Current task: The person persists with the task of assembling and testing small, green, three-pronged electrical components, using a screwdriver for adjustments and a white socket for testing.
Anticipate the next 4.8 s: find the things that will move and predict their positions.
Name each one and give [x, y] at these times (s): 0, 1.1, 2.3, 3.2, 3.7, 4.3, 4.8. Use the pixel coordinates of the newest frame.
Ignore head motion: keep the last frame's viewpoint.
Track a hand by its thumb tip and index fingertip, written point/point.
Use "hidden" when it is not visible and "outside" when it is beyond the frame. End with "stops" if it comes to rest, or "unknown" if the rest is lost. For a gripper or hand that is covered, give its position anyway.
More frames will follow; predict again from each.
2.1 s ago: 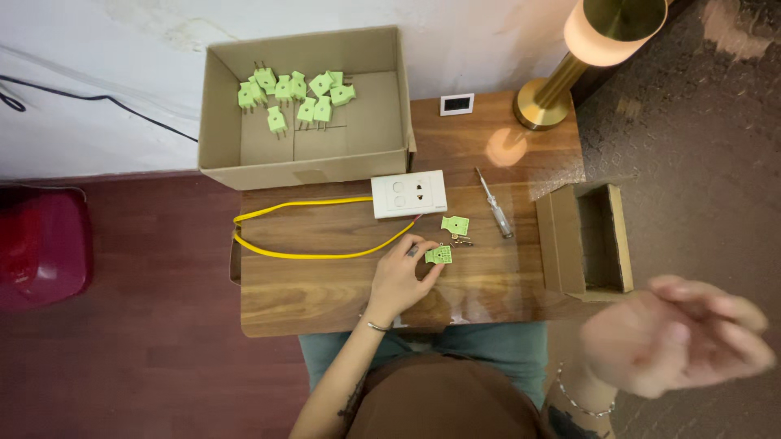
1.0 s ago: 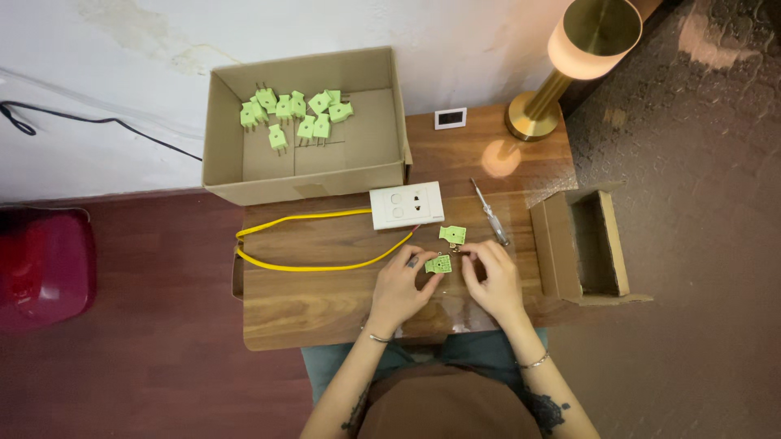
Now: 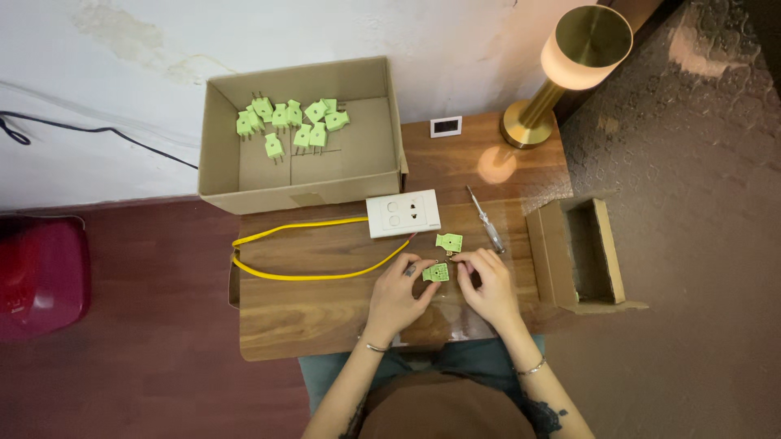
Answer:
left hand: [436, 286]/[434, 266] [436, 284]/[434, 265] [437, 284]/[434, 265] [436, 284]/[435, 264] [437, 285]/[435, 264] [406, 264]/[414, 255] [405, 254]/[402, 244]
right hand: [460, 265]/[453, 261] [458, 265]/[451, 261] [458, 265]/[451, 261] [448, 278]/[444, 267] stops

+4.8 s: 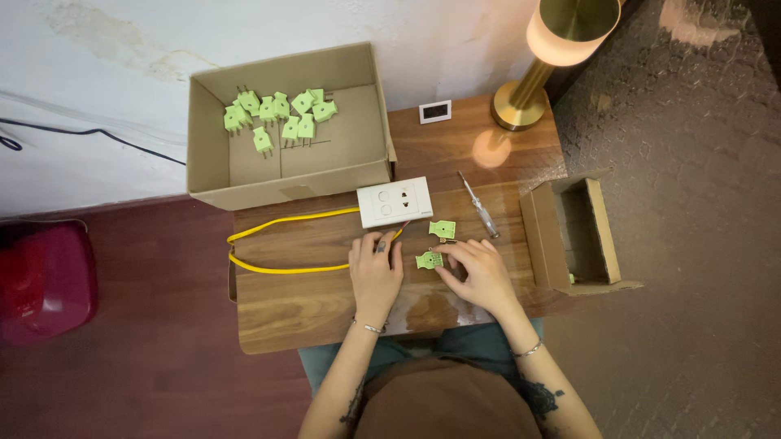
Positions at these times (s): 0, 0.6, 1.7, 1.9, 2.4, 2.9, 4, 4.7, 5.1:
left hand: [397, 244]/[393, 235] [403, 255]/[403, 256] [408, 261]/[415, 262] stops
right hand: [437, 269]/[435, 253] [436, 270]/[437, 251] [436, 271]/[437, 252] [436, 270]/[437, 251] [437, 270]/[438, 251] [436, 269]/[438, 250] [450, 253]/[444, 247] [456, 248]/[451, 246] [455, 247]/[451, 246]

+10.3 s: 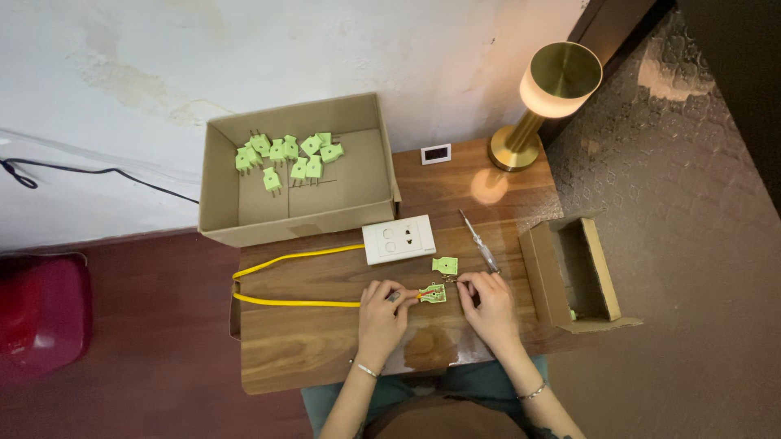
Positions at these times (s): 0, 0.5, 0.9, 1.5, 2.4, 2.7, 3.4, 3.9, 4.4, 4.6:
small metal plug pin: [454, 280] [454, 281] [457, 283] [449, 292] stops
right hand: [460, 287]/[458, 284] [461, 288]/[459, 285] [462, 289]/[461, 287] [457, 291]/[455, 291] [451, 298]/[448, 299] [455, 296]/[449, 300] [444, 303]/[444, 299] [444, 302]/[443, 299] [445, 302]/[443, 297] [451, 293]/[447, 288]

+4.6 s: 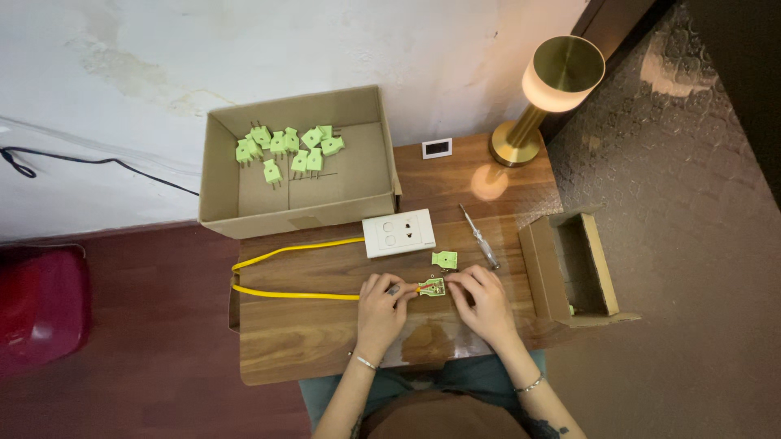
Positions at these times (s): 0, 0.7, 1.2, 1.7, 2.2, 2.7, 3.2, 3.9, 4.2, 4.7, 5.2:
small metal plug pin: [448, 272] [448, 274] [451, 275] [452, 275] [444, 282] stops

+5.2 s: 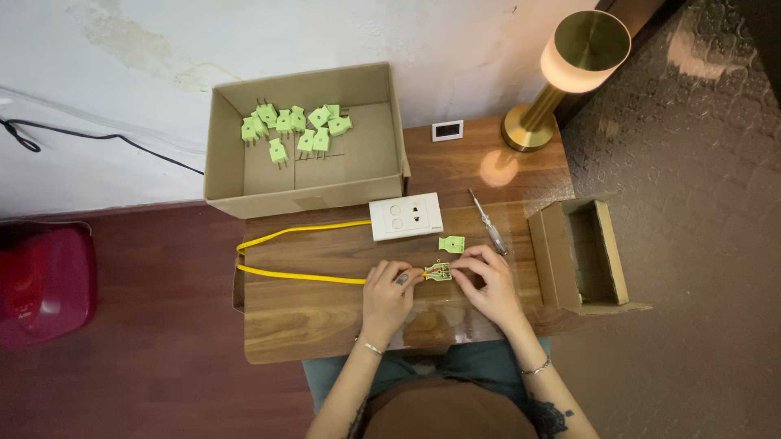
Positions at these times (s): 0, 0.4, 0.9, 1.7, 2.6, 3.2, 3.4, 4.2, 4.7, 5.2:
green plug cover half: [451, 244] [451, 244] [451, 244] [456, 246] [464, 249] [464, 245] [465, 244] [445, 264] [441, 269] [439, 271]
right hand: [451, 272]/[450, 268] [448, 275]/[449, 269] [449, 273]/[450, 269] [464, 260]/[465, 246] [470, 257]/[466, 240] [465, 260]/[472, 234] [464, 258]/[476, 236] [451, 273]/[450, 253] [448, 278]/[444, 259] [445, 280]/[442, 263]

